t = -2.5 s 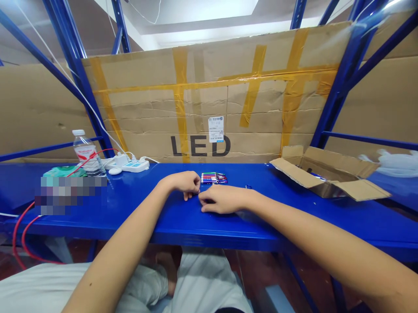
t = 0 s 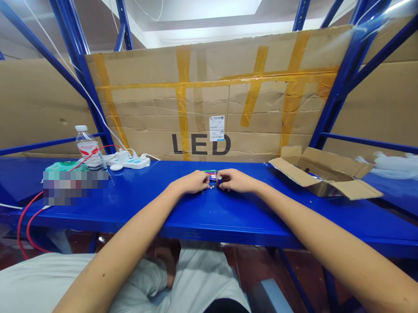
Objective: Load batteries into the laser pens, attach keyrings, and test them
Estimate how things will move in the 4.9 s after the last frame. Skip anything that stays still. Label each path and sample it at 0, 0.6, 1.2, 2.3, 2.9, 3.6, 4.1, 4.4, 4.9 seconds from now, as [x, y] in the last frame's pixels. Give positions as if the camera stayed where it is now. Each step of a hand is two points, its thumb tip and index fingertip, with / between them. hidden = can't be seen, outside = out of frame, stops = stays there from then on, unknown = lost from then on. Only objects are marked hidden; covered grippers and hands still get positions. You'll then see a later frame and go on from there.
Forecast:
left hand: [208, 187]/[207, 188] [216, 176]/[221, 177] [210, 188]/[210, 189] [214, 174]/[220, 174] [211, 187]/[212, 190] [215, 175]/[219, 177] [200, 193]/[203, 193] [202, 188]/[202, 189] [212, 171]/[214, 172]

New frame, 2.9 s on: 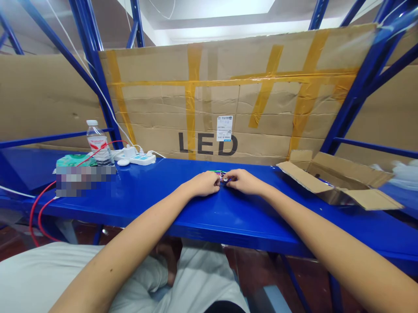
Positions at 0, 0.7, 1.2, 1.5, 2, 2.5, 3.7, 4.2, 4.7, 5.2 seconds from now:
blue laser pen: [226, 179] [226, 176] [225, 178] [225, 179] [222, 177] [222, 171] [224, 173] stops
left hand: [217, 187]/[217, 190] [221, 176]/[225, 177] [205, 193]/[208, 193] [207, 188]/[208, 189] [218, 171]/[220, 172] [217, 173]/[218, 174] [218, 176]/[219, 177] stops
right hand: [229, 183]/[223, 184] [225, 183]/[223, 183] [224, 184]/[223, 185] [224, 184]/[221, 185] [222, 183]/[218, 184] [227, 173]/[219, 173] [229, 173]/[224, 175] stops

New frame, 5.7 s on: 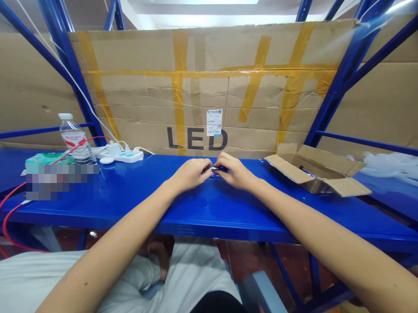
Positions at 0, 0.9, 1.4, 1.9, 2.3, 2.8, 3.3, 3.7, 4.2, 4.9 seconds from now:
right hand: [218, 170]/[215, 171] [215, 170]/[222, 179] [216, 174]/[219, 167] [219, 165]/[213, 164] [221, 166]/[218, 168] [217, 170]/[218, 171] [217, 170]/[220, 173] [218, 168]/[223, 176] [217, 174]/[221, 167] [216, 169]/[218, 171]

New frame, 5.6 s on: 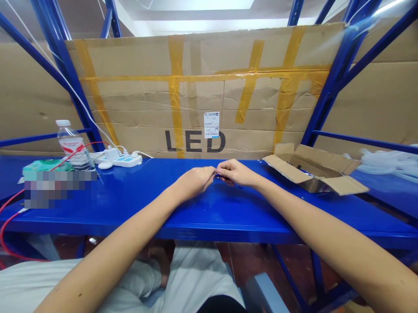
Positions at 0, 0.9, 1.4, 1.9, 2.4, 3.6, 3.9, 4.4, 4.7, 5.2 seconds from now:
blue laser pen: [217, 173] [216, 167] [202, 160] [192, 156] [193, 163] [201, 168] stops
small metal keyring: [240, 187] [240, 187] [240, 187] [233, 175] [227, 171] [206, 167] [207, 166] [202, 167] [203, 168] [206, 168]
left hand: [214, 175]/[214, 176] [219, 185]/[218, 159] [209, 171]/[205, 150] [199, 157]/[200, 154] [198, 163]/[198, 162] [203, 170]/[204, 170] [200, 171]/[202, 171] [202, 171]/[205, 167] [204, 171]/[200, 174] [206, 172]/[205, 167]
right hand: [214, 171]/[222, 177] [212, 159]/[210, 163] [232, 162]/[239, 166] [237, 184]/[239, 184] [230, 176]/[234, 176] [210, 166]/[214, 173] [210, 169]/[213, 173] [204, 170]/[207, 170] [205, 170]/[213, 171] [210, 170]/[214, 172]

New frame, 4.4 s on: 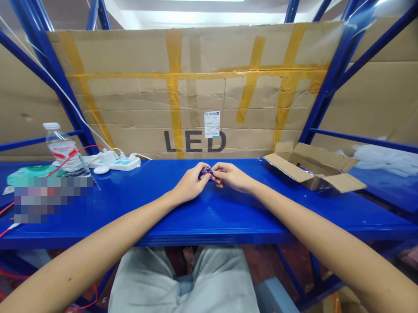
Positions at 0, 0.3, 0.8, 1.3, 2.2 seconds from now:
left hand: [208, 174]/[210, 170] [209, 174]/[206, 177] [212, 175]/[210, 170] [211, 175]/[212, 168] [204, 170]/[204, 168]

